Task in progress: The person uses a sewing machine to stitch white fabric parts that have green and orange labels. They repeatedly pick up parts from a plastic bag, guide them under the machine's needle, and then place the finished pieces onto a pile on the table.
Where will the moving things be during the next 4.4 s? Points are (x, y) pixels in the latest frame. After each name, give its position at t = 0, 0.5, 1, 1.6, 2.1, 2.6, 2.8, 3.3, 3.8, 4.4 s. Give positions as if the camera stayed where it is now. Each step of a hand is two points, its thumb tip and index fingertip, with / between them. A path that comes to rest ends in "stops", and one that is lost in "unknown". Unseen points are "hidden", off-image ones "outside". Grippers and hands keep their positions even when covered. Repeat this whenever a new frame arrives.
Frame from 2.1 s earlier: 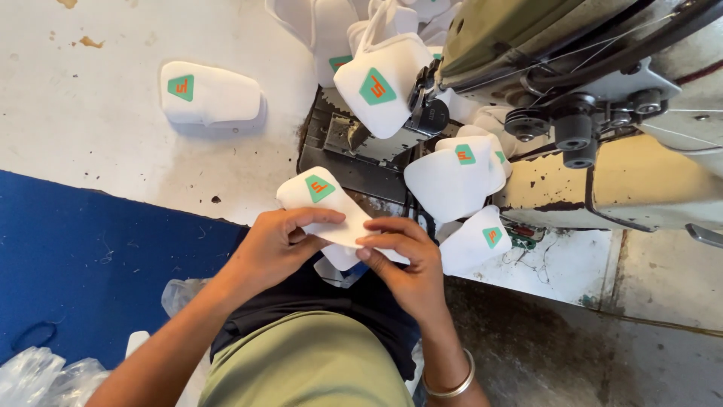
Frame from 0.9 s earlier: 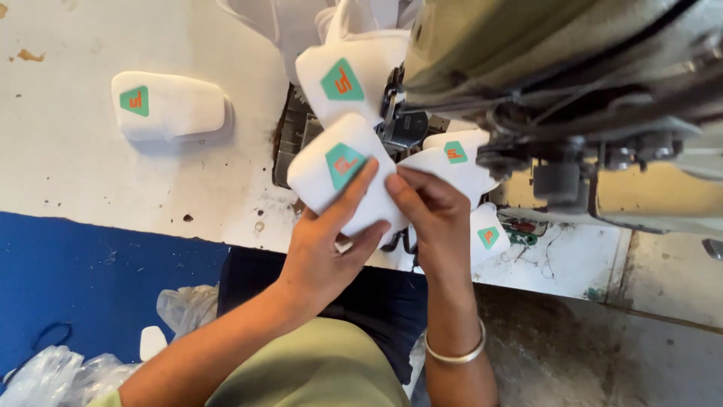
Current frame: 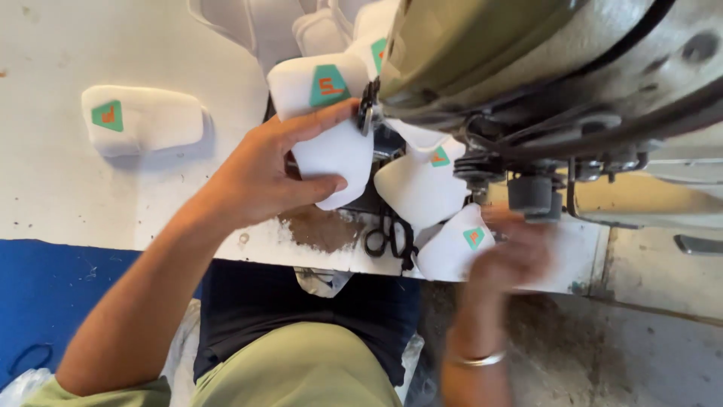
white fabric shoe tongue with green and orange label: (328, 128) (338, 86) (308, 113) (322, 126) (341, 108) (331, 121) stops
white fabric shoe tongue with green and orange label: (141, 120) (141, 120) (141, 120) (141, 120) (141, 120) (208, 186) (282, 257) (303, 274) (323, 263) (342, 224)
left hand: (339, 181)/(351, 98) (345, 140)/(377, 67) (302, 143)/(285, 109) (347, 179)/(338, 137) (342, 142)/(351, 104) (204, 196)/(155, 155) (255, 253)/(252, 214) (292, 281)/(308, 264) (333, 304)/(339, 259) (374, 284)/(373, 224)
right hand: (522, 219)/(511, 220) (374, 144)/(402, 170) (383, 144)/(406, 167) (385, 177)/(406, 175) (609, 236)/(633, 249) (372, 240)/(386, 215) (312, 263)/(309, 241) (330, 296)/(328, 272) (366, 302)/(368, 281) (384, 228)/(402, 219)

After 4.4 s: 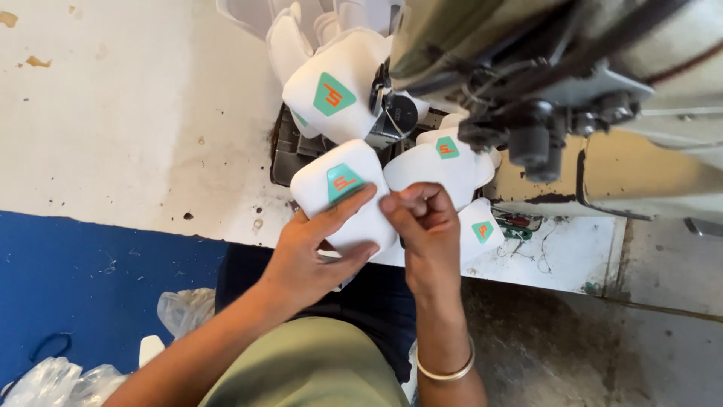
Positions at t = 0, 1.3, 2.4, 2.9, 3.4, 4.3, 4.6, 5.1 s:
white fabric shoe tongue with green and orange label: (346, 199) (345, 93) (319, 76) (318, 106) (327, 126) (343, 62) (320, 73) (324, 86)
white fabric shoe tongue with green and orange label: (477, 232) (477, 232) (477, 232) (477, 232) (477, 232) (477, 232) (477, 232) (465, 260)
left hand: (376, 257)/(376, 196) (347, 145)/(368, 62) (307, 86)/(285, 39) (303, 116)/(284, 64) (344, 173)/(337, 142) (328, 73)/(335, 58) (283, 110)/(277, 71) (349, 268)/(354, 249)
right hand: (388, 204)/(405, 196) (398, 144)/(404, 164) (396, 126)/(410, 151) (412, 64)/(412, 67) (376, 142)/(397, 158) (655, 211)/(697, 220) (549, 231)/(563, 239) (482, 275)/(505, 264)

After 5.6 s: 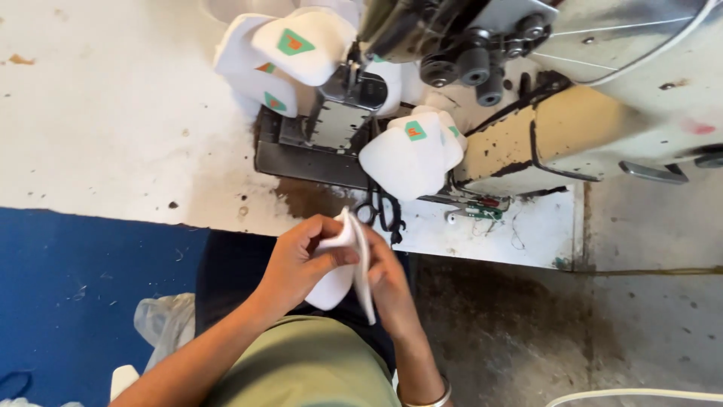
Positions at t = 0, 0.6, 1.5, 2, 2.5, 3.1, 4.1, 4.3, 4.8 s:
white fabric shoe tongue with green and orange label: (342, 266) (303, 305) (323, 322) (313, 309) (281, 245) (264, 234) (285, 59) (288, 51) (292, 19)
left hand: (352, 257)/(349, 234) (282, 273)/(289, 264) (311, 328)/(307, 288) (293, 303)/(302, 287) (268, 270)/(282, 254) (264, 205)/(263, 178) (315, 27)/(322, 16) (318, 20)/(323, 7) outside
right hand: (368, 260)/(361, 222) (341, 302)/(326, 281) (340, 320)/(344, 281) (333, 324)/(351, 283) (326, 259)/(324, 251) (309, 228)/(303, 220) (334, 87)/(351, 89) (336, 81)/(353, 83) (340, 56)/(361, 71)

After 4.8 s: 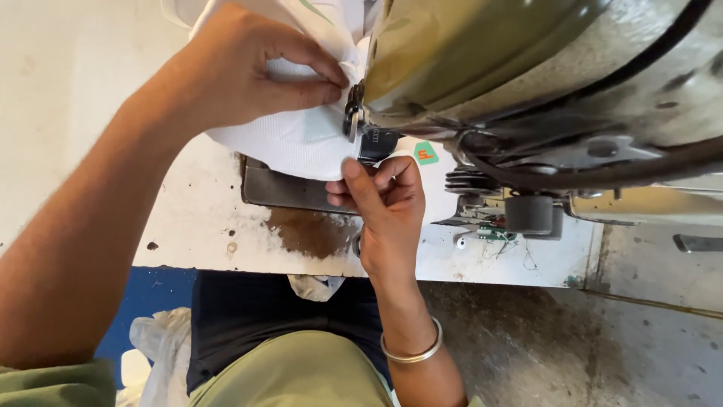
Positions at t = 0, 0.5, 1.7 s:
white fabric shoe tongue with green and orange label: (294, 127) (288, 114) (296, 165)
left hand: (326, 97)/(337, 75) (317, 86)/(322, 66) (324, 178)/(312, 112)
right hand: (354, 168)/(379, 181) (361, 156)/(385, 182) (542, 222)/(596, 231)

